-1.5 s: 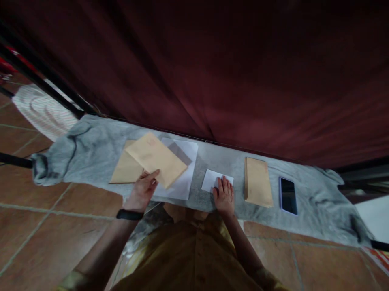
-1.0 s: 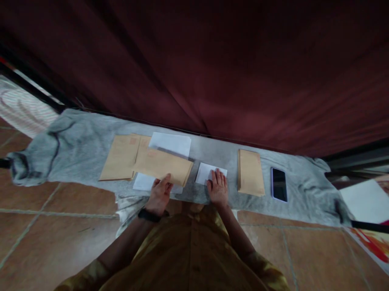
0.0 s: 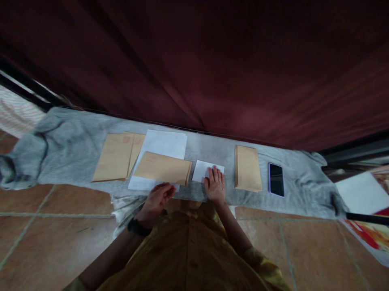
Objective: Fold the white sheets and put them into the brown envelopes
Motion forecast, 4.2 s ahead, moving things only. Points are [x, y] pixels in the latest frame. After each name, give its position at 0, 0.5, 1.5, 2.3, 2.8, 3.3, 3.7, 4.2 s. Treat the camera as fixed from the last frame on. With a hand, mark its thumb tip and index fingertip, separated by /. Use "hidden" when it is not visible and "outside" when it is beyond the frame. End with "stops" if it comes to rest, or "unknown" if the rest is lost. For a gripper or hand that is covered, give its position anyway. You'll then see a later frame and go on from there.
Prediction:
left hand: [174, 189]/[171, 187] [206, 182]/[207, 169] [208, 183]/[208, 169] [211, 187]/[210, 172] [209, 192]/[207, 175] [205, 200]/[202, 180] [204, 201]/[202, 182] [177, 185]/[179, 160]
right hand: [206, 179]/[210, 169] [209, 181]/[210, 169] [218, 181]/[219, 171] [213, 177]/[214, 167] [215, 178]/[218, 167] [216, 178]/[221, 167] [216, 178]/[221, 167] [200, 181]/[198, 171]

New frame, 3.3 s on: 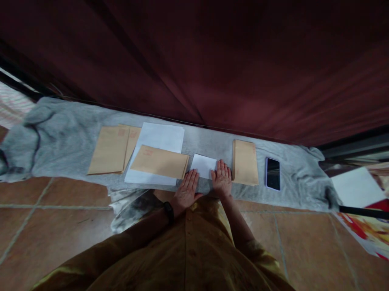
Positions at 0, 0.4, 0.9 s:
left hand: [201, 193]/[198, 174] [200, 194]/[199, 175] [174, 178]/[175, 154]
right hand: [213, 172]/[219, 161] [213, 172]/[218, 161] [196, 175]/[195, 165]

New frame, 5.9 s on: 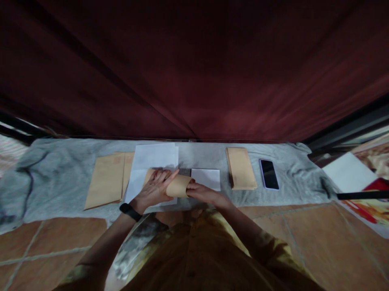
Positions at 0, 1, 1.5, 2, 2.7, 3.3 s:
brown envelope: [168, 184] [167, 181] [167, 181] [170, 181] [181, 178] [184, 177]
left hand: [171, 195]/[179, 171] [171, 192]/[174, 166] [171, 193]/[174, 166] [174, 192]/[178, 167] [184, 191]/[187, 166] [187, 191]/[192, 166]

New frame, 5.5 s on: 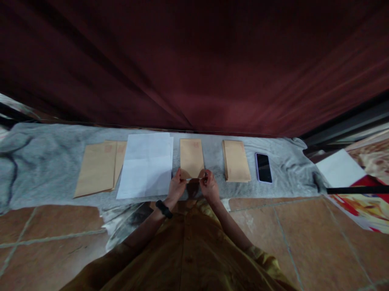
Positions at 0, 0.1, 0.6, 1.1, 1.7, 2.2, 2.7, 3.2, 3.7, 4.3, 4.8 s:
left hand: [185, 181]/[185, 169] [185, 181]/[184, 169] [182, 184]/[182, 172] [188, 185]/[193, 177] [185, 181]/[190, 177] [192, 190]/[195, 180] [187, 192]/[192, 179] [190, 191]/[189, 179] [188, 192]/[190, 181] [190, 190]/[190, 178] [186, 184]/[191, 178]
right hand: [203, 180]/[205, 171] [202, 180]/[202, 169] [198, 184]/[193, 177] [198, 183]/[193, 177] [200, 178]/[197, 176] [199, 178]/[195, 175] [187, 192]/[188, 178] [197, 191]/[198, 177] [184, 178]/[182, 167] [193, 167]/[195, 157] [202, 171]/[203, 163]

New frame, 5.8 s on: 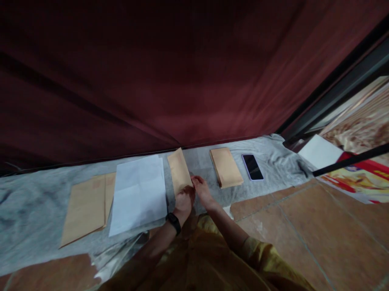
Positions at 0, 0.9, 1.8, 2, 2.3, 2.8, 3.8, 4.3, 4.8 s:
brown envelope: [181, 171] [187, 178] stops
left hand: [189, 192]/[191, 192] [183, 198]/[187, 202] [191, 205]/[192, 190] [190, 206]/[190, 192] [191, 209]/[186, 195] [192, 210]/[191, 196] [191, 210]/[189, 197] [196, 190]/[194, 179] [187, 196]/[180, 184]
right hand: [193, 179]/[189, 180] [196, 192]/[199, 192] [188, 191]/[188, 181] [183, 193]/[183, 182] [188, 192]/[189, 180] [189, 178]/[191, 168] [192, 202]/[189, 192] [194, 201]/[192, 191] [195, 204]/[197, 189]

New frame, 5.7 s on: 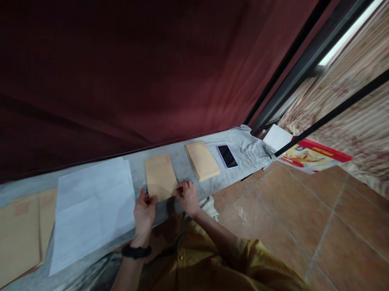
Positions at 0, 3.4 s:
brown envelope: [161, 177] [200, 159]
left hand: [154, 196]/[145, 188] [195, 172]/[190, 164]
right hand: [177, 191]/[177, 188] [215, 161]/[211, 161]

